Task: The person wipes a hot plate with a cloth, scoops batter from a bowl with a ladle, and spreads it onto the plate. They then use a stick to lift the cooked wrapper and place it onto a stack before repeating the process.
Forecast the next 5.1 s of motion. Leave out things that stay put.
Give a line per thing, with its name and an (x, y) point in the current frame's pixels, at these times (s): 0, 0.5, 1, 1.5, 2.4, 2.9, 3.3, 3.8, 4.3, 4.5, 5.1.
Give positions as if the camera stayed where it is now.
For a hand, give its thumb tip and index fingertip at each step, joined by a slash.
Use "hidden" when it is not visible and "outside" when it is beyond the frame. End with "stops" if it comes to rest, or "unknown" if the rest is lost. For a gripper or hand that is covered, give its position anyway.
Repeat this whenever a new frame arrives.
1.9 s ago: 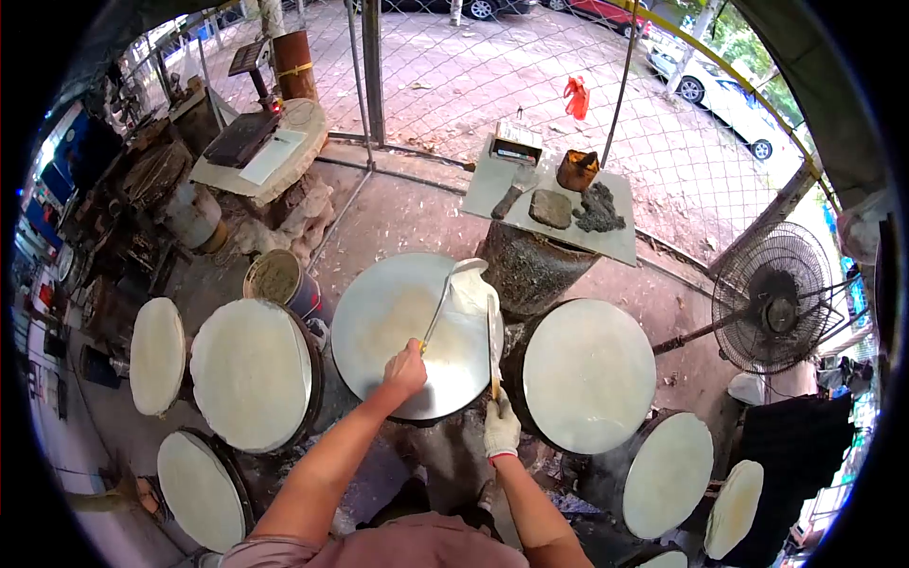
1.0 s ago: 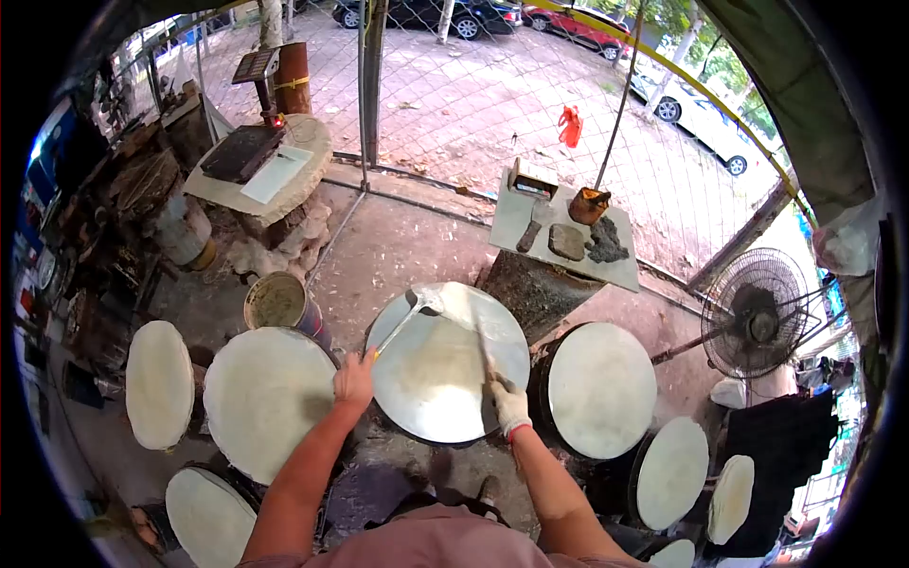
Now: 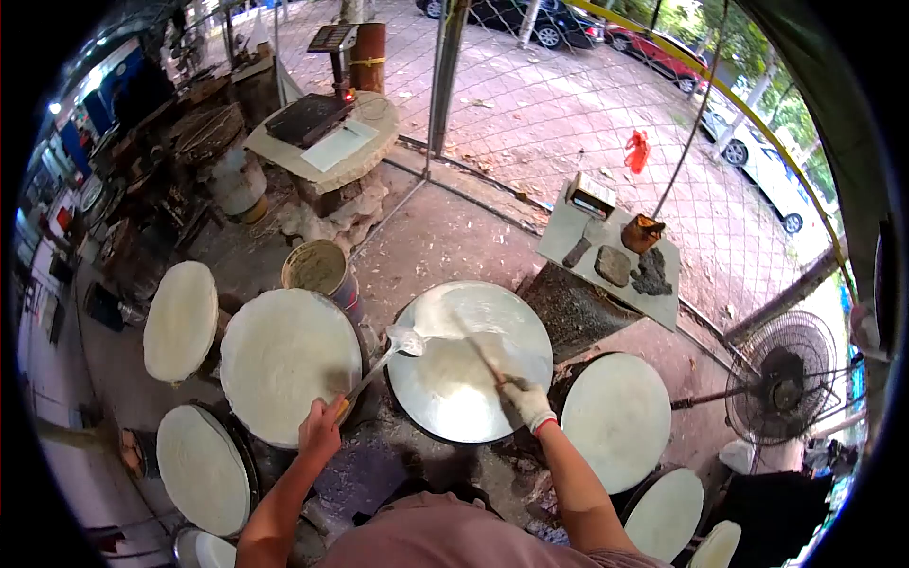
long-handled metal ladle: (369, 378) (360, 366) (333, 440) (345, 487) (302, 516) (257, 535) (278, 534) (368, 544) (437, 535) (433, 528) (383, 519)
flat wooden spreading stick: (489, 365) (469, 351) (481, 397) (510, 394) (467, 465) (396, 459) (452, 458) (519, 472) (515, 470) (547, 398) (519, 405)
left hand: (333, 424)/(342, 398) (383, 433)/(380, 419) (378, 491)/(373, 484) (391, 524)/(385, 516) (322, 561)/(325, 551) outside outside outside outside outside/(443, 565) (390, 566)/(393, 556)
right hand: (505, 386)/(502, 382) (498, 367)/(495, 365) (521, 402)/(511, 404) (534, 393)/(539, 397) (473, 487)/(469, 481) (387, 476)/(393, 470) (443, 479)/(446, 473) (520, 490)/(516, 483) (527, 496)/(522, 490) (552, 426)/(553, 419) (519, 420)/(515, 414)

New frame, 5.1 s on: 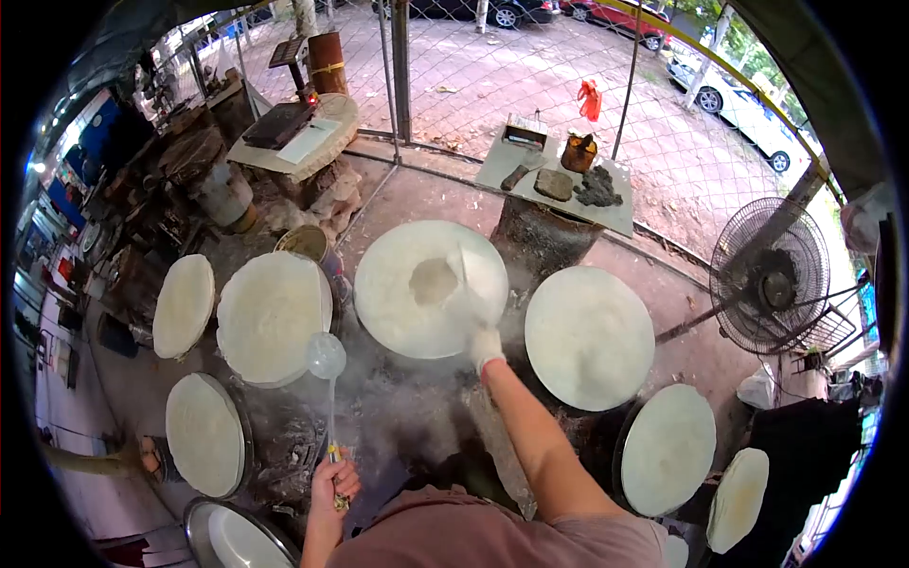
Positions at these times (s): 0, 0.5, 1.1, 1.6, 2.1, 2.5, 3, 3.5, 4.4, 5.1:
long-handled metal ladle: (332, 408) (330, 401) (360, 395) (381, 405) (403, 342) (390, 350) (302, 478) (202, 536) (182, 516) (179, 494)
flat wooden spreading stick: (472, 312) (467, 330) (476, 312) (469, 296) (460, 361) (469, 335) (445, 344) (216, 400) (223, 290) (313, 273)
thin round pale wrapper: (205, 435) (205, 435) (205, 435) (205, 435) (205, 435) (205, 435) (205, 435) (205, 435) (210, 349) (280, 316)
left hand: (340, 462)/(344, 452) (334, 453)/(339, 444) (369, 446)/(374, 437) (386, 440)/(386, 446) (423, 376)/(420, 383) (405, 392)/(408, 391) (324, 503)/(326, 509) (220, 550)/(222, 555) (193, 529)/(195, 529) (191, 507)/(192, 505)
right hand: (472, 325)/(471, 324) (467, 356)/(470, 348) (484, 319)/(486, 315) (477, 314)/(476, 310) (465, 375)/(464, 369) (481, 356)/(479, 346) (462, 372)/(460, 361) (226, 421)/(232, 412) (222, 322)/(229, 323) (309, 298)/(319, 293)

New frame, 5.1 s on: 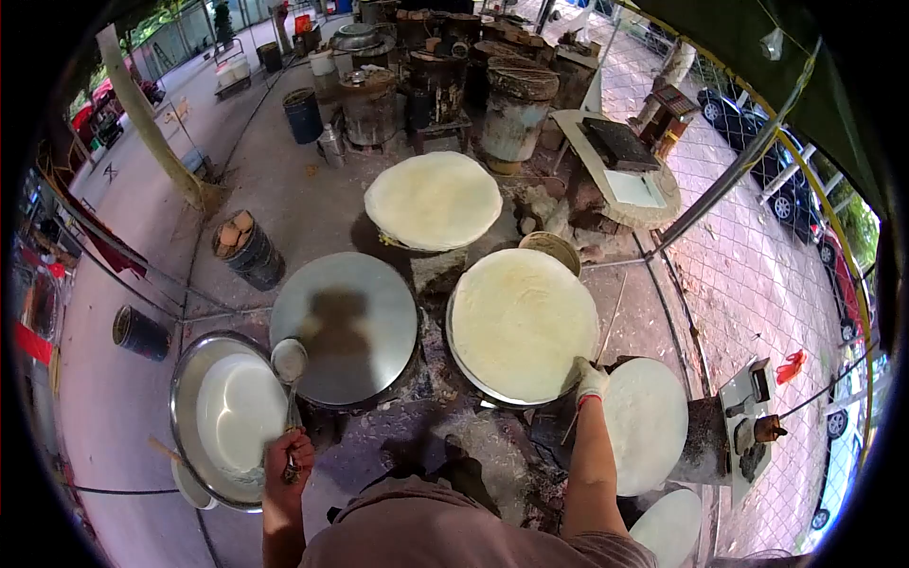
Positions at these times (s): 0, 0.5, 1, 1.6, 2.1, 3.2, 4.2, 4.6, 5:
long-handled metal ladle: (291, 405) (237, 409) (226, 411) (225, 391) (223, 468) (201, 436) (71, 384) (154, 444) (136, 446)
flat wooden spreading stick: (602, 345) (522, 220) (436, 80) (402, 229) (294, 333) (234, 413) (105, 388) (192, 423) (178, 423)
thin round pale wrapper: (524, 324) (497, 293) (469, 194) (433, 197) stops
left hand: (295, 432)/(299, 431) (244, 432)/(244, 436) (237, 432)/(238, 434) (240, 418)/(241, 422) (238, 479)/(244, 483) (212, 454)/(215, 457) (96, 433)/(95, 430) (170, 478)/(170, 483) (156, 484)/(156, 487)
right hand: (580, 358)/(586, 360) (532, 287)/(545, 280) (469, 115)/(478, 108) (423, 230)/(424, 223) (317, 361)/(318, 351) (240, 417)/(245, 410) (111, 405)/(115, 399) (202, 436)/(215, 433) (190, 438)/(199, 434)

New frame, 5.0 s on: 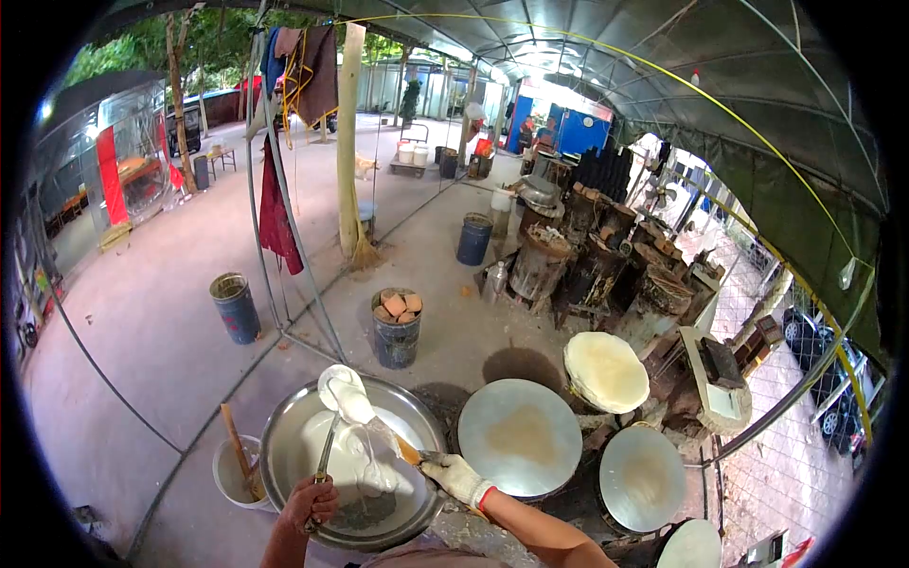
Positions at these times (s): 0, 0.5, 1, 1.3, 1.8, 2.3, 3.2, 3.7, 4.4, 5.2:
long-handled metal ladle: (330, 437) (332, 457) (250, 333) (298, 417) (336, 452) (319, 468) (630, 482) (705, 463) (674, 445) (654, 428)
flat wooden spreading stick: (403, 446) (404, 460) (387, 349) (385, 398) (394, 444) (376, 455) (624, 488) (674, 529) (677, 500) (674, 480)
left hand: (326, 484)/(324, 487) (328, 497)/(323, 501) (259, 434)/(257, 425) (307, 469)/(303, 472) (336, 488)/(332, 495) (321, 486)/(314, 496) (619, 496)/(615, 499) (688, 490)/(686, 488) (650, 459)/(653, 454) (618, 431)/(636, 422)
right hand: (422, 465)/(420, 466) (424, 481)/(426, 484) (421, 389)/(413, 369) (411, 428)/(409, 421) (418, 471)/(421, 469) (404, 482)/(406, 483) (631, 515)/(632, 502) (671, 543)/(675, 536) (671, 511)/(670, 511) (669, 488)/(667, 489)

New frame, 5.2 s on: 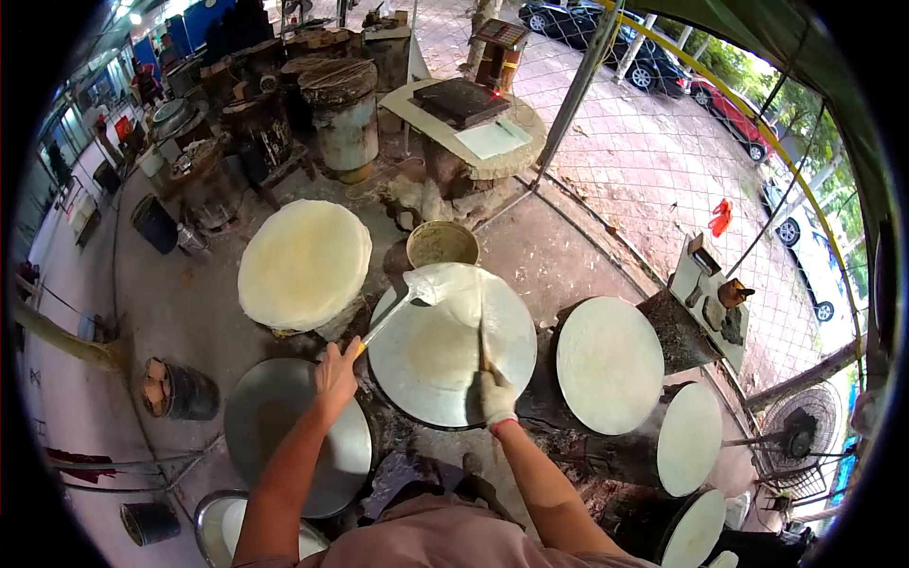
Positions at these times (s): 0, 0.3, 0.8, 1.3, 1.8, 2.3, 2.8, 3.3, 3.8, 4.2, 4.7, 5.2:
long-handled metal ladle: (389, 315) (371, 338) (368, 367) (350, 360) (357, 385) (419, 439) (438, 454) (392, 463) (259, 549) (257, 564) (343, 565) (459, 545)
flat wooden spreading stick: (484, 348) (498, 343) (454, 339) (482, 338) (483, 301) (514, 314) (499, 372) (512, 413) (408, 455) (424, 443) (501, 434) (514, 447)
left hand: (345, 374)/(355, 339) (328, 390)/(338, 360) (353, 427)/(348, 410) (377, 420)/(380, 423) (395, 443)/(388, 442) (448, 502)/(434, 495) (457, 512)/(445, 502) (407, 524)/(396, 516) outside outside outside outside
right hand: (486, 370)/(485, 362) (494, 369)/(493, 365) (469, 359)/(465, 356) (497, 348)/(489, 343) (496, 315)/(492, 319) (518, 311)/(513, 313) (526, 374)/(516, 373) (520, 447)/(515, 434) (401, 468)/(410, 457) (431, 464)/(433, 457) (503, 457)/(504, 448) (533, 464)/(530, 453)

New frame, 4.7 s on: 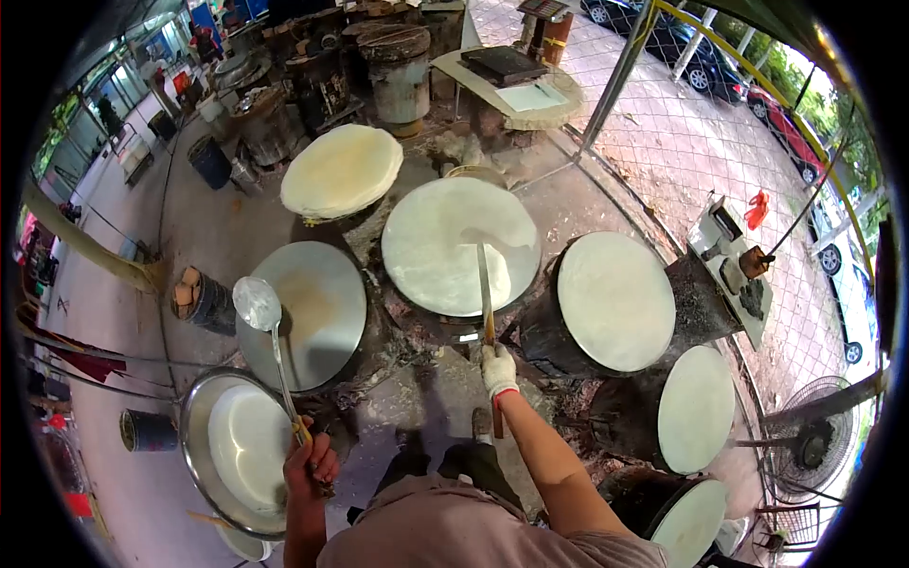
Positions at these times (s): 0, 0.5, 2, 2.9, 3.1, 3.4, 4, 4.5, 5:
long-handled metal ladle: (281, 372) (393, 354) (434, 343) (434, 277) (409, 309) (298, 303) (268, 283) (233, 292) (221, 314)
flat wooden spreading stick: (489, 324) (501, 345) (521, 255) (500, 295) (476, 320) (447, 308) (334, 311) (308, 302) (288, 304)
left hand: (302, 443)/(309, 422) (425, 429)/(419, 410) (435, 381)/(436, 382) (441, 338)/(439, 332) (423, 365)/(421, 360) (333, 367)/(326, 363) (270, 331)/(264, 319) (234, 337)/(230, 323) (213, 366)/(210, 341)
right hand: (486, 346)/(491, 343) (517, 366)/(518, 358) (519, 265)/(516, 262) (507, 315)/(507, 305) (490, 341)/(485, 329) (459, 331)/(455, 316) (338, 332)/(346, 320) (312, 319)/(316, 313) (293, 320)/(299, 312)

